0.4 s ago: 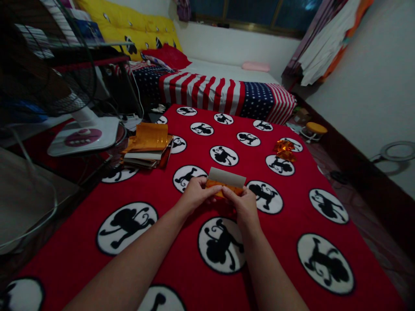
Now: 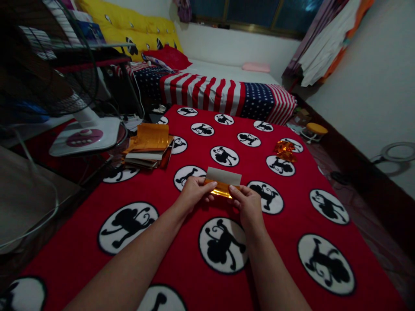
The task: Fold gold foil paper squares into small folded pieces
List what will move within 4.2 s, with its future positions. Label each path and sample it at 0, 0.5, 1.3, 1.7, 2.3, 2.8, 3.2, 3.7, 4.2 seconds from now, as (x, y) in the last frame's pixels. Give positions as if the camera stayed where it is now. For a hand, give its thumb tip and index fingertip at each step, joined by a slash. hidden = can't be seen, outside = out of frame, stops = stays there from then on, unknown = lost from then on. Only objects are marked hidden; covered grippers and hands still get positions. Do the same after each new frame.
gold foil paper with gray backing: (223, 183) (222, 183) (223, 196) (224, 196) (224, 185) (221, 186) (218, 191) stops
left hand: (221, 183)/(217, 188) (207, 168)/(217, 184) (214, 188)/(216, 188) (215, 189)/(216, 187) (216, 184)/(212, 186) (210, 182)/(210, 183) (209, 182)/(209, 175) (215, 195)/(213, 189) (209, 196)/(215, 197)
right hand: (230, 185)/(231, 188) (232, 185)/(231, 186) (235, 193)/(235, 192) (235, 193)/(236, 192) (233, 189)/(233, 185) (227, 189)/(233, 185) (223, 196)/(229, 188) (228, 200)/(226, 200) (230, 211)/(221, 198)

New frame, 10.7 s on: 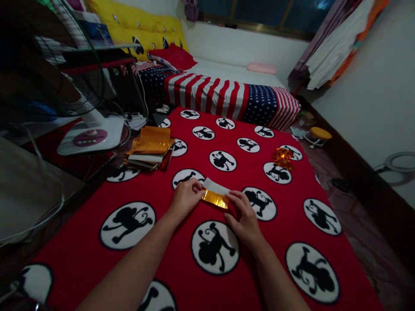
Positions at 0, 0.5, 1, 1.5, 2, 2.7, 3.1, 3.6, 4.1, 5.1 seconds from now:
left hand: (204, 192)/(202, 191) (207, 193)/(206, 182) (216, 219)/(222, 209) (213, 217)/(219, 213) (217, 224)/(218, 206) (215, 214)/(216, 214) (216, 211)/(214, 214) stops
right hand: (228, 213)/(225, 196) (233, 206)/(224, 196) (229, 208)/(222, 204) (225, 218)/(220, 213) (224, 219)/(220, 216) (223, 217)/(221, 216) (225, 214)/(225, 219) stops

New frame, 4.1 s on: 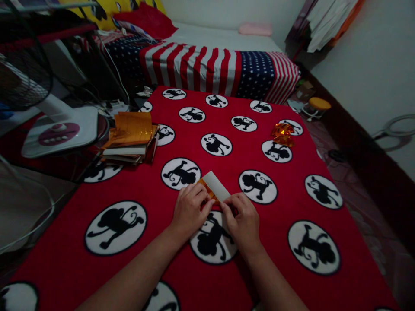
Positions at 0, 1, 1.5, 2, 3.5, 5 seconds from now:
right hand: (224, 203)/(225, 208) (224, 203)/(226, 208) (224, 203)/(226, 208) (224, 204)/(226, 209) (227, 212)/(218, 198) (227, 190)/(226, 180)

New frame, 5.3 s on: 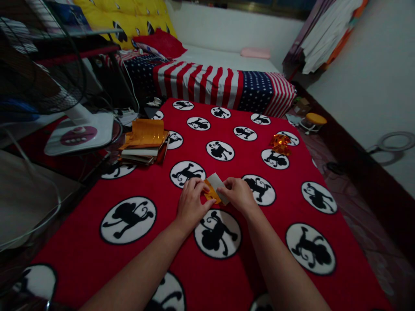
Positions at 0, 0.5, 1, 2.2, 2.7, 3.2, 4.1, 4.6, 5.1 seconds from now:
gold foil paper with gray backing: (216, 189) (221, 194) (224, 199) (224, 195) stops
left hand: (212, 200)/(209, 193) (213, 198)/(212, 194) (215, 204)/(215, 206) (216, 204)/(214, 202) (217, 203)/(215, 203) stops
right hand: (220, 188)/(223, 190) (229, 196)/(231, 194) (235, 214)/(233, 210) (228, 218)/(221, 214) (229, 220)/(221, 213) (229, 221)/(220, 211) (231, 224)/(221, 215) stops

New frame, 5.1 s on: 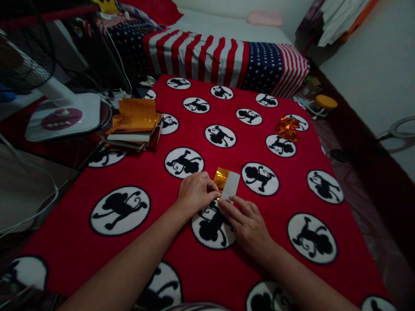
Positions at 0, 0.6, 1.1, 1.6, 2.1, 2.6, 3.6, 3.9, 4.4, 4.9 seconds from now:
left hand: (219, 192)/(216, 192) (220, 193)/(214, 184) (221, 189)/(211, 183) (217, 187)/(211, 182) (221, 190)/(215, 186) (221, 196)/(219, 194) stops
right hand: (230, 218)/(219, 206) (226, 217)/(216, 207) (225, 217)/(216, 207) (226, 217)/(216, 207) (230, 213)/(220, 208) (234, 211)/(229, 203) (234, 206)/(226, 204) (233, 207)/(227, 205) (230, 199)/(226, 201) (227, 196)/(228, 199)

